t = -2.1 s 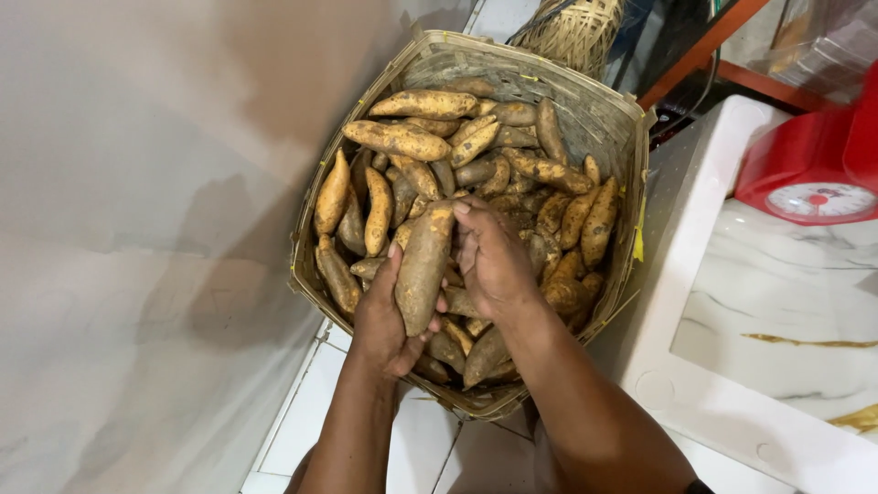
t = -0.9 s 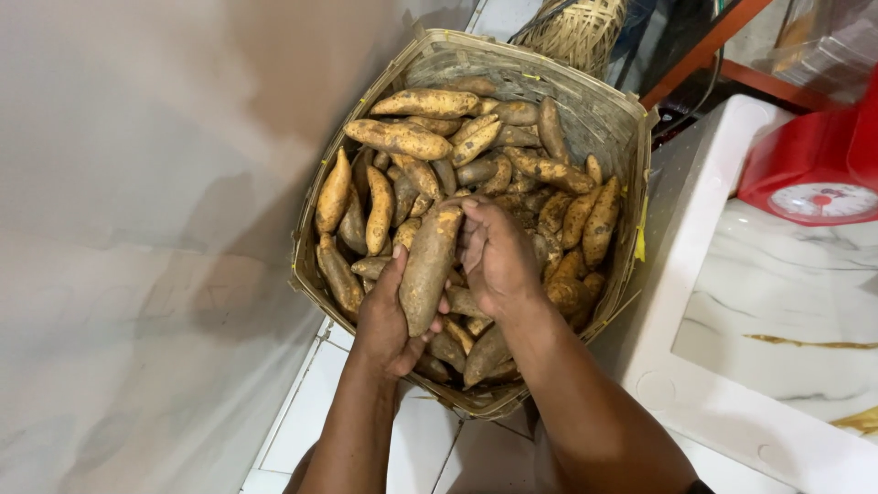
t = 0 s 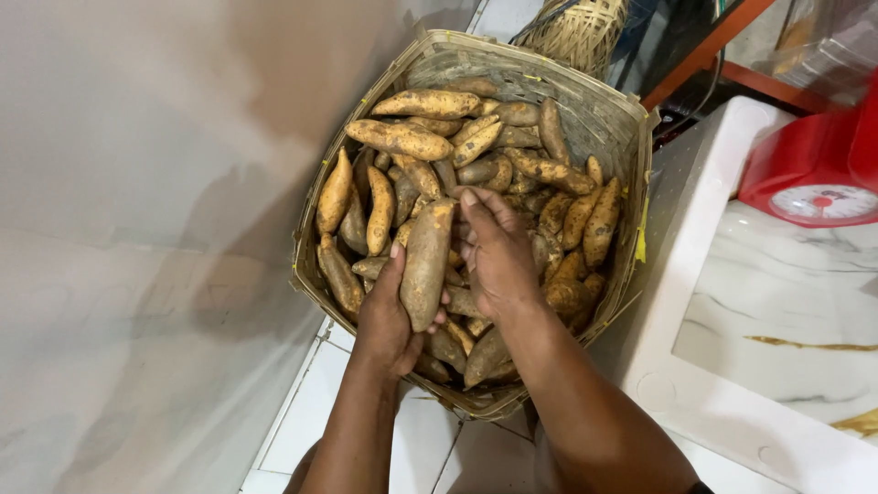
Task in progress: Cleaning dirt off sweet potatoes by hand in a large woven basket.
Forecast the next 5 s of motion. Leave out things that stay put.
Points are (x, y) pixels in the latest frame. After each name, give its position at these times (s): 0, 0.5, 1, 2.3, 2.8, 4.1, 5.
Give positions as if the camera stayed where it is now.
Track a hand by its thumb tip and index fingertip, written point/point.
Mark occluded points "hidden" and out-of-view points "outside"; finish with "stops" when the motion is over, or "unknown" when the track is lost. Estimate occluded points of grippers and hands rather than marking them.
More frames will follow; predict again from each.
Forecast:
large dirt-coated sweet potato: (427, 263) (424, 248) (414, 247) (434, 248) (463, 249) (408, 240) (452, 274)
left hand: (398, 246)/(446, 275) (404, 250)/(431, 255) (391, 260)/(412, 252) (415, 254)/(431, 250) (456, 270)/(446, 245) (410, 235)/(437, 229) (436, 254)/(469, 255)
right hand: (464, 193)/(453, 191) (412, 229)/(406, 210) (414, 249)/(405, 243) (438, 217)/(413, 208) (494, 183)/(445, 222) (392, 254)/(409, 202) (446, 218)/(425, 228)

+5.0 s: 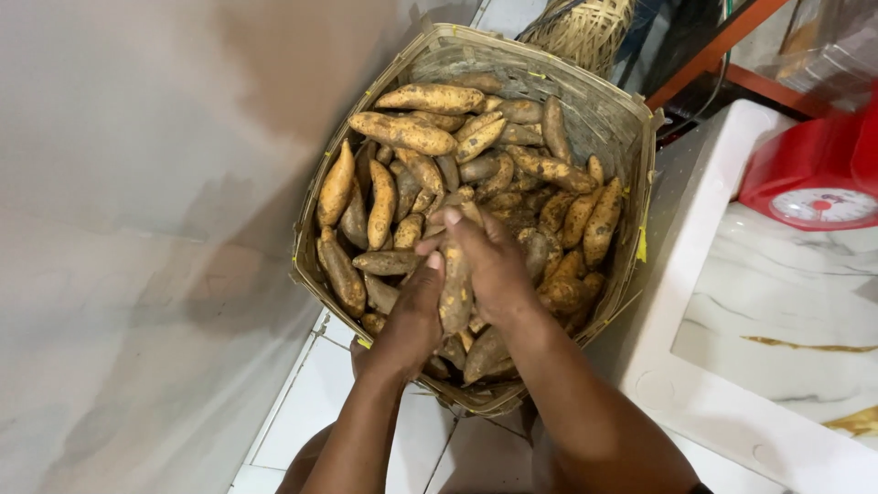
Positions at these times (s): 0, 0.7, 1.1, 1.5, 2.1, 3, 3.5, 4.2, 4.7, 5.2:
large dirt-coated sweet potato: (458, 269) (446, 255) (456, 267) (470, 284) (458, 264) (416, 242) (391, 285) (406, 287) (412, 270) (409, 255)
left hand: (443, 248)/(475, 250) (436, 245)/(449, 241) (447, 267)/(456, 262) (441, 268)/(478, 304) (462, 265)/(459, 277) (417, 249)/(407, 211) (315, 235)/(396, 252) (342, 214)/(409, 246) (398, 224)/(407, 232) (418, 231)/(397, 205)
right hand: (455, 212)/(432, 222) (466, 208)/(435, 206) (460, 199)/(425, 207) (519, 174)/(426, 194) (464, 205)/(432, 239) (435, 230)/(410, 245) (393, 252)/(368, 279) (410, 256)/(382, 250) (411, 239)/(383, 259) (411, 254)/(383, 236)

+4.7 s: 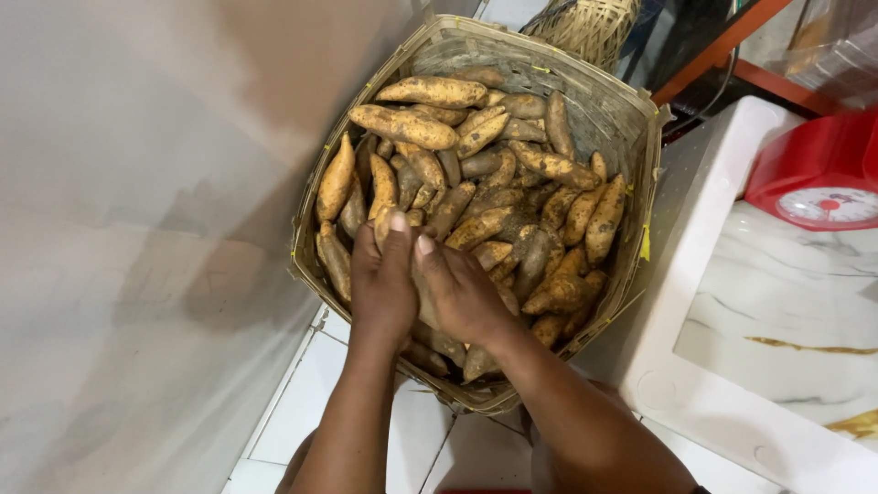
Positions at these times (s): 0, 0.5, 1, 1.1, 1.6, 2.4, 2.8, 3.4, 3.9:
large dirt-coated sweet potato: (412, 268) (409, 252) (396, 274) (400, 257) (402, 256) (461, 252) (464, 256) (472, 262) (465, 256)
left hand: (398, 220)/(407, 228) (419, 228)/(397, 201) (336, 212)/(384, 216) (415, 229)/(385, 205) (389, 215)/(398, 202) (427, 242)/(460, 221) (440, 240)/(453, 214) (442, 238)/(477, 244) (441, 241)/(469, 235)
right hand: (412, 236)/(383, 256) (411, 251)/(383, 233) (398, 266)/(367, 257) (416, 243)/(382, 231) (422, 253)/(400, 241) (435, 233)/(430, 218) (505, 189)/(426, 222) (532, 170)/(460, 228) (516, 172)/(446, 204)

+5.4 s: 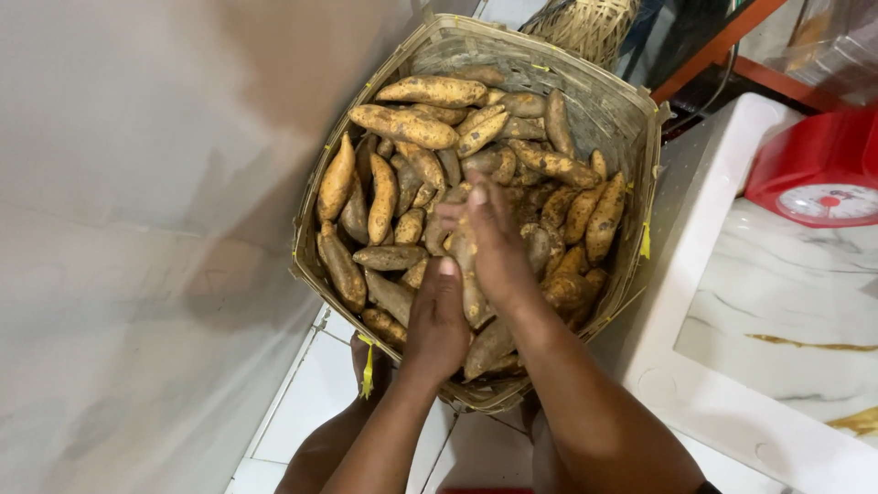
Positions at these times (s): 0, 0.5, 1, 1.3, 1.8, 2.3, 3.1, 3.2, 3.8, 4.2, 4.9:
large dirt-coated sweet potato: (469, 272) (479, 271) (461, 280) (443, 260) (388, 232) (455, 276) (441, 262) (425, 252) (437, 259) (453, 250) (453, 239)
left hand: (449, 257)/(470, 264) (469, 256)/(479, 249) (441, 249)/(468, 292) (407, 245)/(440, 264) (368, 224)/(379, 197) (438, 249)/(470, 244) (413, 235)/(451, 241) (385, 236)/(415, 238) (419, 239)/(448, 250) (439, 232)/(471, 245) (438, 228)/(460, 234)
right hand: (479, 187)/(471, 173) (501, 173)/(441, 197) (477, 188)/(439, 204) (471, 190)/(449, 216) (393, 256)/(403, 219) (458, 187)/(421, 224) (441, 202)/(419, 213) (401, 252)/(411, 208) (412, 239)/(420, 210) (474, 188)/(439, 204) (429, 213)/(437, 182)

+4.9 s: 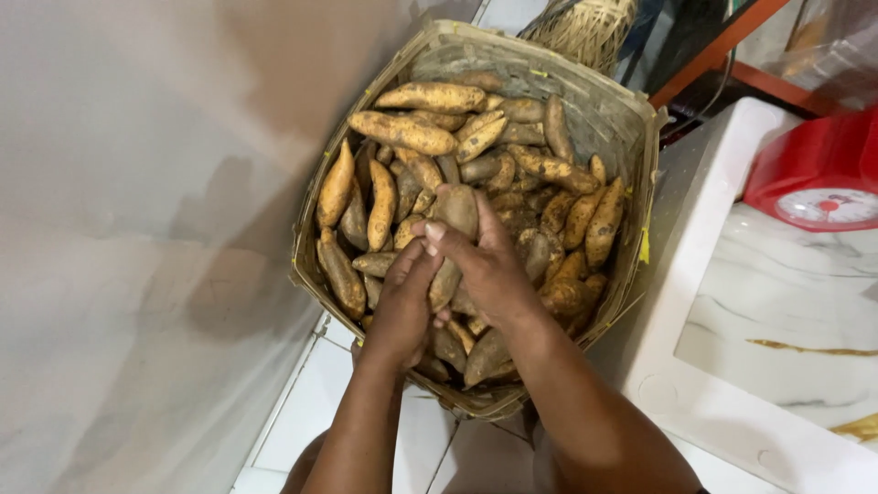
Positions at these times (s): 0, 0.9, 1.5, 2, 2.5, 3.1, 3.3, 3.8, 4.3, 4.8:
large dirt-coated sweet potato: (451, 247) (457, 253) (460, 256) (453, 261) (449, 258) (421, 255) (422, 255) (426, 255) (428, 263) (443, 251)
left hand: (436, 236)/(459, 241) (444, 245)/(473, 271) (451, 250)/(481, 257) (426, 255)/(464, 286) (480, 276)/(456, 239) (425, 245)/(435, 243) (426, 247)/(435, 239) (431, 240)/(439, 247) (405, 240)/(444, 257) (424, 243)/(453, 245)
right hand: (426, 221)/(435, 190) (457, 206)/(437, 213) (461, 199)/(436, 215) (470, 201)/(431, 222) (469, 205)/(432, 221) (443, 242)/(409, 200) (446, 240)/(409, 198) (446, 229)/(413, 200) (462, 196)/(447, 204) (449, 201)/(440, 205)

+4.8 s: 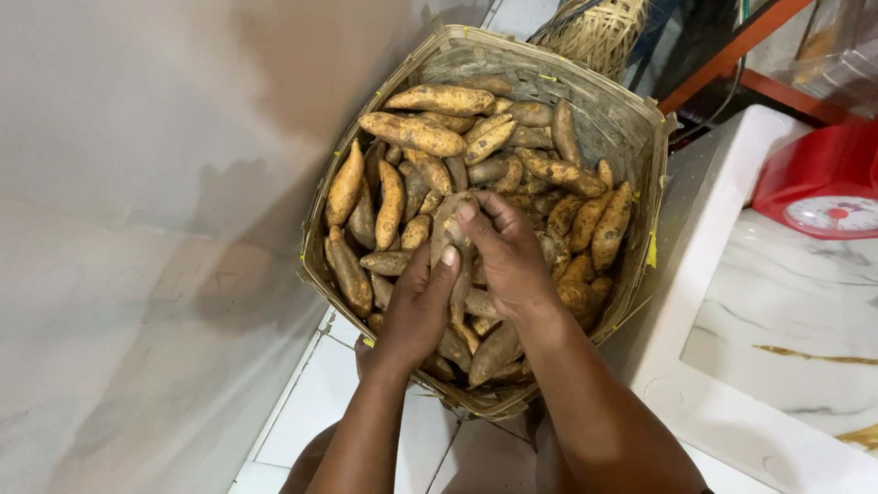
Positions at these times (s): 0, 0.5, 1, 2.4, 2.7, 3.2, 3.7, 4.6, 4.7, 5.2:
large dirt-coated sweet potato: (453, 250) (440, 254) (437, 245) (428, 247) (452, 254) (451, 257) (481, 255) (482, 276) stops
left hand: (435, 242)/(462, 244) (412, 239)/(455, 252) (410, 237)/(438, 233) (404, 237)/(443, 240) (425, 242)/(466, 255) (422, 245)/(462, 271) (470, 256)/(478, 244) (461, 251)/(494, 282) (463, 252)/(496, 286) (486, 286)/(500, 274)
right hand: (460, 200)/(450, 205) (445, 222)/(440, 210) (451, 227)/(445, 197) (447, 236)/(433, 201) (437, 231)/(431, 215) (421, 250)/(427, 220) (515, 179)/(454, 219) (471, 206)/(451, 231) (494, 190)/(454, 234) (470, 207)/(456, 224)

